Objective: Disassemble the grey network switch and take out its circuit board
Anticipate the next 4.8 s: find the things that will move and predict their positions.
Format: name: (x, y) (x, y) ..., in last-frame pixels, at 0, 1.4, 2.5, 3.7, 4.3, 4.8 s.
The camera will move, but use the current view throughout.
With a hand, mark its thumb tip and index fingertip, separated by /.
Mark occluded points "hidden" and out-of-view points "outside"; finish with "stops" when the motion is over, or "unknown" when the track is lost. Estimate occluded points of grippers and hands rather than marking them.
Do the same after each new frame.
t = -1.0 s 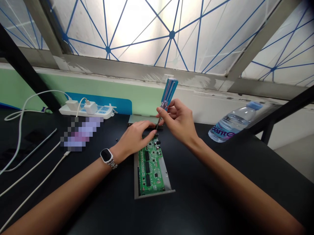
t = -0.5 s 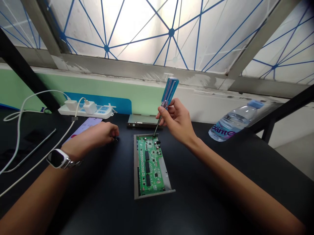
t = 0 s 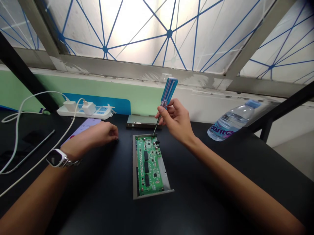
blue-handled screwdriver: (164, 104) (174, 102) (172, 102) (139, 103) stops
small black screw: (117, 139) (142, 136) (142, 136) (138, 136) hidden hidden
left hand: (116, 138)/(115, 139) (141, 138)/(141, 138) (142, 137)/(145, 133) (138, 134)/(138, 136) (144, 129)/(138, 130) (142, 129)/(142, 129)
right hand: (158, 108)/(166, 111) (172, 100)/(169, 101) (165, 101)/(168, 105) (131, 107)/(142, 108) (133, 108)/(142, 108) (132, 119)/(134, 108)

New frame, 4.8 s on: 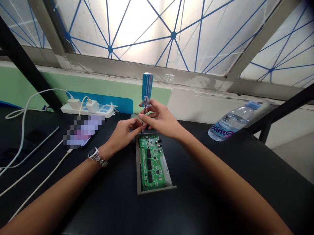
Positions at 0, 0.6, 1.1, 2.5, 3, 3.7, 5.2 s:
right hand: (137, 116)/(140, 106) (143, 116)/(139, 115) (140, 115)/(144, 119) (139, 116)/(148, 118) (139, 114)/(149, 118) (142, 116)/(139, 115) (142, 117)/(143, 119)

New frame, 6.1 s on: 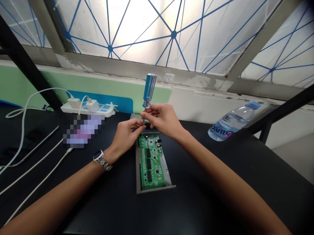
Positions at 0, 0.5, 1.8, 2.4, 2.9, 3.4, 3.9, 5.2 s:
blue-handled screwdriver: (147, 103) (143, 102) (148, 102) (148, 103) (148, 103) (148, 103) (148, 103) (183, 142)
left hand: (147, 126)/(146, 127) (146, 126)/(148, 125) (145, 141)/(148, 128) (145, 141)/(148, 130) (144, 140)/(147, 130) (144, 140)/(146, 130) (144, 140)/(147, 131) (143, 135)/(142, 125)
right hand: (142, 114)/(144, 118) (141, 110)/(141, 107) (143, 106)/(151, 106) (143, 107)/(153, 108) (142, 107)/(154, 109) (143, 106)/(155, 109) (143, 106)/(154, 110) (173, 131)/(182, 134)

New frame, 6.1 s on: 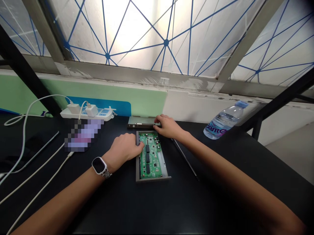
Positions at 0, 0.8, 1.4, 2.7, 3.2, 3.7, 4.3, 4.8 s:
grey switch base with green circuit board: (151, 155) (147, 149) (148, 142) (149, 143) (150, 143) (150, 143) (149, 144) (148, 146)
grey metal switch cover: (144, 122) (176, 117) (169, 138) (168, 140) (168, 140) (168, 140) (167, 141) (165, 143)
left hand: (142, 142)/(134, 148) (139, 134)/(134, 140) (147, 126)/(140, 125) (148, 127)/(143, 124) (149, 128)/(143, 124) (149, 128)/(143, 124) (149, 129)/(143, 123) (150, 130)/(146, 123)
right hand: (155, 126)/(155, 125) (185, 116)/(181, 120) (174, 131)/(165, 134) (173, 133)/(169, 142) (173, 135)/(169, 144) (171, 135)/(168, 143) (170, 135)/(163, 140) (166, 138)/(163, 142)

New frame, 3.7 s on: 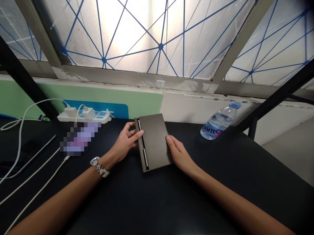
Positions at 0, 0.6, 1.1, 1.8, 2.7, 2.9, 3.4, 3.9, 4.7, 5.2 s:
blue-handled screwdriver: (167, 134) (167, 134) (167, 134) (167, 134) (167, 134) (167, 134) (167, 134) (167, 134) (173, 143) (177, 140)
grey switch base with green circuit board: (145, 145) (144, 146) (143, 148) (142, 149) (150, 136) (154, 129) (141, 142) (144, 139) (143, 137) (140, 136)
grey metal switch cover: (156, 142) (156, 142) (154, 145) (154, 147) (152, 135) (152, 129) (141, 146) (144, 145) (144, 142) (153, 143)
left hand: (144, 130)/(139, 126) (145, 131)/(138, 125) (145, 132)/(142, 125) (145, 133)/(143, 126) (129, 118)/(134, 123) (122, 139)/(118, 138) (114, 140)/(116, 142) (138, 138)/(138, 140) (136, 136)/(137, 138) (146, 131)/(144, 133)
right hand: (166, 136)/(164, 145) (165, 136)/(159, 142) (161, 139)/(158, 144) (160, 143)/(156, 144) (161, 155)/(157, 131) (164, 148)/(165, 126) (163, 153)/(149, 143) (157, 152)/(146, 143) (163, 140)/(160, 136) (170, 139)/(176, 143)

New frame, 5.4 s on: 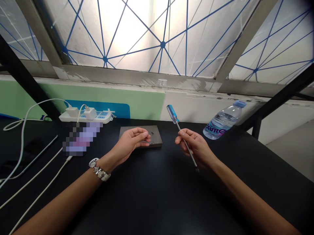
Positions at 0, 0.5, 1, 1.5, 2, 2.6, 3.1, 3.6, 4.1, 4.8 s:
blue-handled screwdriver: (181, 132) (197, 132) (199, 135) (199, 135) (199, 133) (163, 106) (161, 110) (161, 110) (159, 109) (162, 110)
left hand: (150, 132)/(148, 134) (150, 132)/(149, 135) (152, 134)/(152, 137) (154, 135)/(153, 139) (155, 138)/(153, 141) (154, 139)/(156, 140) (152, 140)/(154, 143) (156, 136)/(155, 138) (155, 137)/(158, 139) (158, 137)/(156, 138)
right hand: (179, 131)/(181, 136) (181, 134)/(184, 133) (182, 135)/(185, 135) (182, 136)/(187, 136) (182, 135)/(185, 134) (153, 121)/(155, 122) (152, 124)/(154, 125) (150, 124)/(158, 126) (156, 126)/(151, 123) (151, 127)/(157, 123)

